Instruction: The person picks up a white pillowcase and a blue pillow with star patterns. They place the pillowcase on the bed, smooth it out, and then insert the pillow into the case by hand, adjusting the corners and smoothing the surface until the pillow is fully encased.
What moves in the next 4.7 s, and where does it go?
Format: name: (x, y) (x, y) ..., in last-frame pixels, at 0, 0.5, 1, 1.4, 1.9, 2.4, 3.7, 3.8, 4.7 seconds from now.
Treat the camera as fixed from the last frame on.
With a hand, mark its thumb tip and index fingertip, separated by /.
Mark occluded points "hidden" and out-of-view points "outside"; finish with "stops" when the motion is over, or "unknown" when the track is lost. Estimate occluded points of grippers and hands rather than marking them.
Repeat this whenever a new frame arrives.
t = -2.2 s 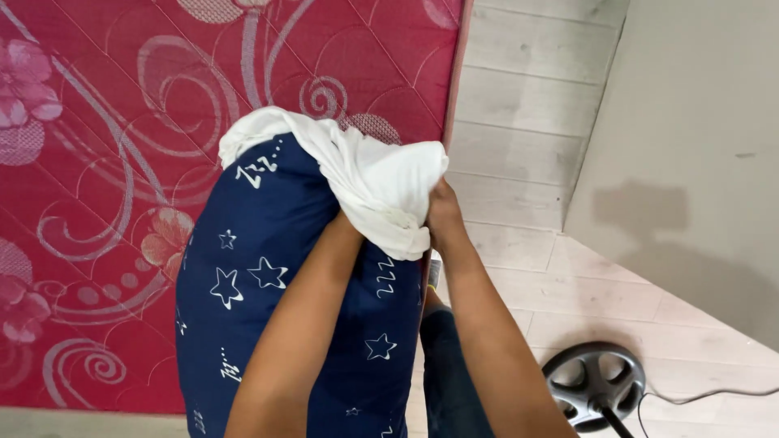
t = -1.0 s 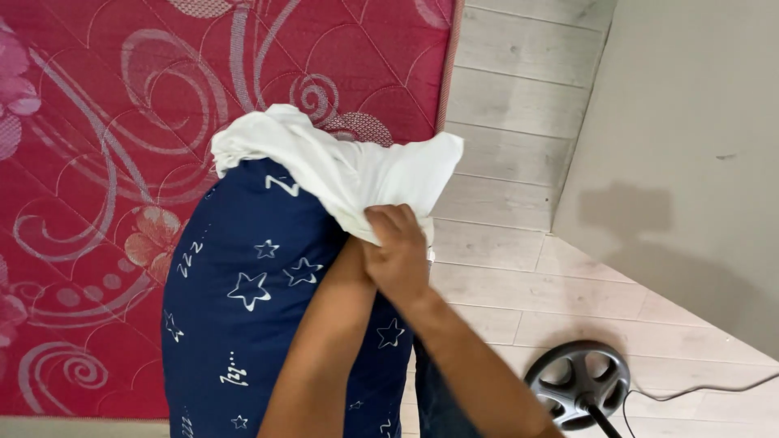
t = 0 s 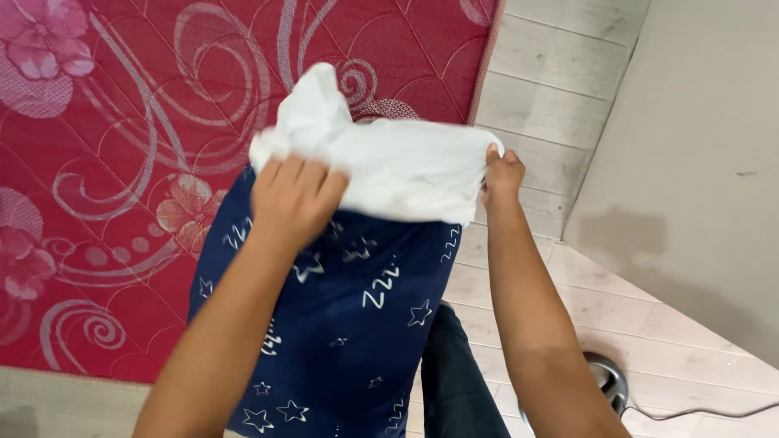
white pillowcase: (377, 164) (355, 150) (344, 177) (219, 125) (218, 213) (192, 228) (185, 236) (170, 231) (243, 238)
blue star-patterned pillow: (331, 292) (311, 288) (315, 296) (278, 304) (314, 341) (294, 344) (299, 346) (288, 348) (326, 331)
left hand: (339, 178)/(341, 170) (441, 229)/(456, 203) (329, 291)/(324, 273) (233, 264)/(215, 249) (227, 352)/(231, 337) (201, 318)/(166, 303) (215, 284)/(205, 268) (214, 251)/(205, 231) (273, 321)/(279, 292)
right hand: (490, 141)/(485, 144) (480, 135)/(476, 141) (449, 224)/(434, 220) (283, 280)/(311, 211) (237, 348)/(222, 299) (246, 303)/(231, 275) (297, 291)/(308, 241) (277, 309)/(287, 252) (368, 282)/(375, 262)

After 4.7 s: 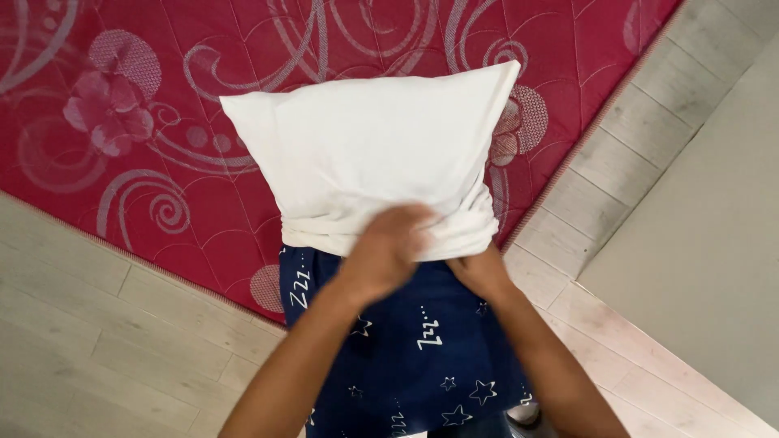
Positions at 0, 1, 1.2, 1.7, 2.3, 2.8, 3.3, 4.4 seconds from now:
white pillowcase: (380, 158) (386, 156) (372, 154) (380, 156) (382, 155) (385, 92) (389, 141) (366, 155)
blue star-patterned pillow: (402, 277) (406, 264) (400, 258) (394, 261) (403, 265) (403, 257) (423, 244) (417, 245)
left hand: (422, 234)/(425, 212) (327, 126)/(314, 123) (448, 140)/(443, 107) (306, 121)/(290, 104) (364, 154)/(341, 121) (312, 205)/(340, 174) (319, 261)/(323, 254) (332, 277)/(327, 251)
right hand: (461, 242)/(470, 227) (466, 121)/(472, 78) (453, 127)/(461, 93) (332, 146)/(330, 109) (488, 226)/(490, 197) (420, 283)/(439, 210) (363, 288)/(357, 248) (355, 239)/(353, 214)

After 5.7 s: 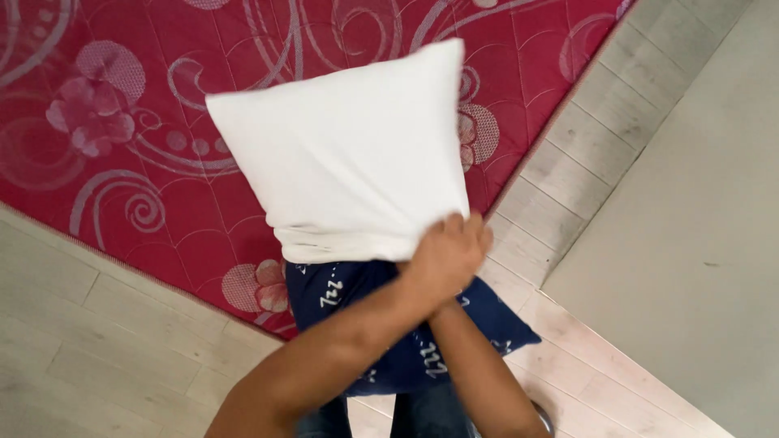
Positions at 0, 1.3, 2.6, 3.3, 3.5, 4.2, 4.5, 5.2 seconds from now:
white pillowcase: (359, 158) (361, 160) (364, 161) (357, 52) (309, 85) (287, 112) (298, 137) (287, 132)
blue star-patterned pillow: (383, 268) (392, 280) (399, 279) (414, 186) (372, 206) (352, 224) (374, 249) (357, 246)
left hand: (453, 231)/(457, 221) (324, 141)/(306, 117) (294, 187)/(269, 173) (331, 209)/(340, 195) (303, 245)/(325, 235) (264, 199)/(270, 189) (287, 281)/(288, 272) (330, 186)/(335, 149)
right hand: (403, 251)/(402, 237) (424, 188)/(441, 161) (474, 156)/(478, 141) (344, 274)/(348, 182) (302, 288)/(286, 227) (326, 238)/(345, 184) (331, 225)/(351, 185) (375, 243)/(407, 199)

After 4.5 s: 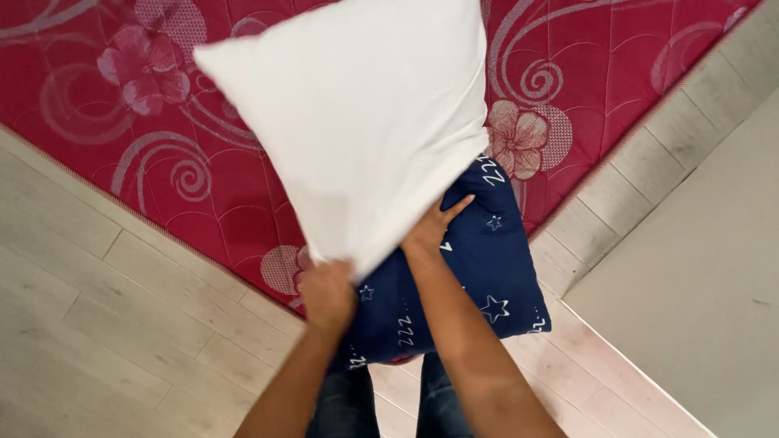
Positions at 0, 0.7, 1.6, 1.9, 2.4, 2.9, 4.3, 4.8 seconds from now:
white pillowcase: (365, 116) (375, 112) (394, 131) (392, 128) (396, 126) (398, 126) (372, 52) (357, 65)
blue star-patterned pillow: (426, 243) (417, 240) (396, 288) (394, 290) (409, 292) (424, 288) (434, 191) (421, 202)
left hand: (336, 267)/(338, 258) (408, 176)/(423, 137) (473, 269)/(477, 253) (479, 278)/(481, 264) (522, 216)/(523, 190) (478, 106)/(472, 70) (305, 224)/(325, 221) (325, 163)/(318, 150)
right hand: (383, 212)/(410, 173) (437, 240)/(476, 197) (469, 236)/(472, 216) (501, 221)/(491, 225) (517, 225)/(500, 211) (512, 221)/(495, 216) (362, 311)/(357, 271) (367, 238)/(391, 167)

